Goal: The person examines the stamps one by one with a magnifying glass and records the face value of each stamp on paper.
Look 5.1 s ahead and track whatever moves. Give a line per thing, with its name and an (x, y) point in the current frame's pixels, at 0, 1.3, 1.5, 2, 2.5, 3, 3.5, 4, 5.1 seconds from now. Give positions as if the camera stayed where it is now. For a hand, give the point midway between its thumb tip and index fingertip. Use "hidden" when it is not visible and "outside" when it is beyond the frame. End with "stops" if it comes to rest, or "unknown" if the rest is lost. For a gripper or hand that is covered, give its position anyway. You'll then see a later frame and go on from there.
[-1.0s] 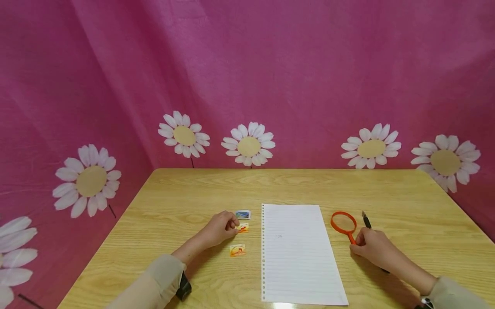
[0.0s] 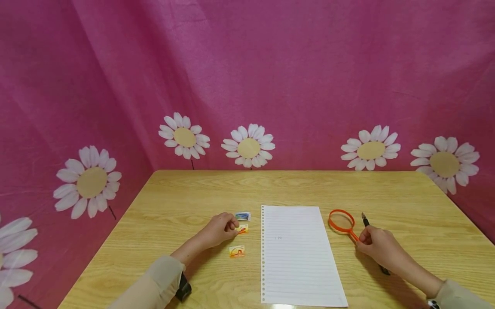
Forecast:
orange magnifying glass: (348, 228) (334, 227) (330, 227) (325, 227) (318, 227) (312, 227) (302, 227) (292, 227) (271, 228)
right hand: (357, 240) (345, 236) (343, 234) (337, 234) (332, 232) (327, 232) (317, 231) (307, 230) (286, 229)

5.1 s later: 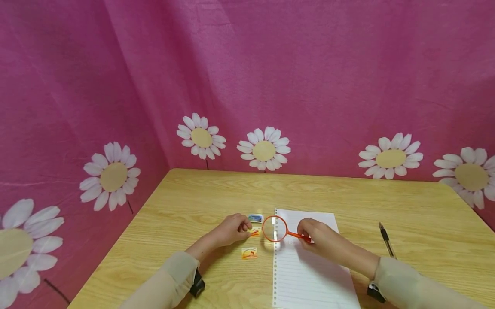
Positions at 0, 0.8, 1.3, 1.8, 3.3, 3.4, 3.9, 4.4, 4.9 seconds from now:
orange magnifying glass: (285, 232) (275, 233) (274, 233) (274, 233) (294, 232) (297, 233) (307, 233) (320, 233) (329, 234)
right hand: (301, 234) (291, 234) (290, 234) (290, 234) (309, 234) (312, 235) (323, 237) (336, 238) (344, 239)

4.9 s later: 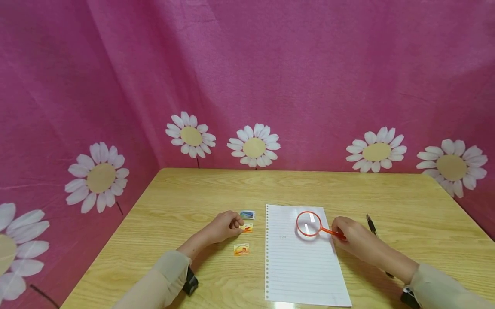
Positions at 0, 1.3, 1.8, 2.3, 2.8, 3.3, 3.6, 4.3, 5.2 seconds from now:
orange magnifying glass: (319, 227) (341, 228) (350, 229) (355, 226) (356, 226) (351, 229) stops
left hand: (245, 225) (246, 225) (245, 225) (246, 225) (246, 225) (245, 225) (245, 226) (253, 225) (269, 257)
right hand: (332, 232) (355, 234) (363, 235) (365, 233) (366, 234) (357, 240) (354, 244) (363, 229) (368, 221)

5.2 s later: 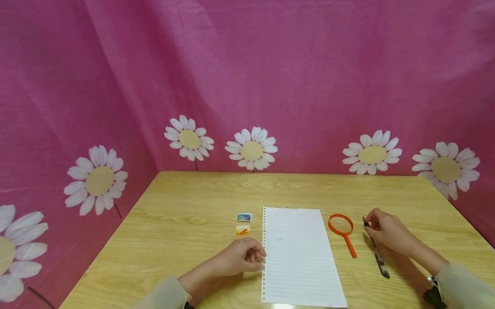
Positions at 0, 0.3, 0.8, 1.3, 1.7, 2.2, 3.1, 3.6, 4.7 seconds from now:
black ballpoint pen: (376, 247) (376, 247) (376, 247) (378, 247) (380, 244) (381, 246) (383, 217) (393, 212) (368, 222)
left hand: (267, 258) (268, 266) (269, 277) stops
right hand: (364, 223) (363, 222) (363, 223) (365, 222) (366, 218) (368, 221) (364, 214) (364, 212) (341, 226)

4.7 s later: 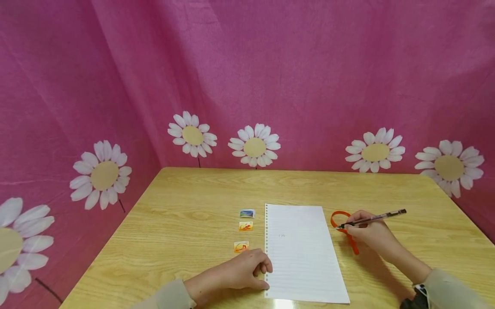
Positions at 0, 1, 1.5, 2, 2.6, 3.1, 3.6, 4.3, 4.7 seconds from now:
black ballpoint pen: (371, 219) (337, 224) (329, 223) (327, 225) stops
right hand: (344, 223) (316, 227) (308, 229) stops

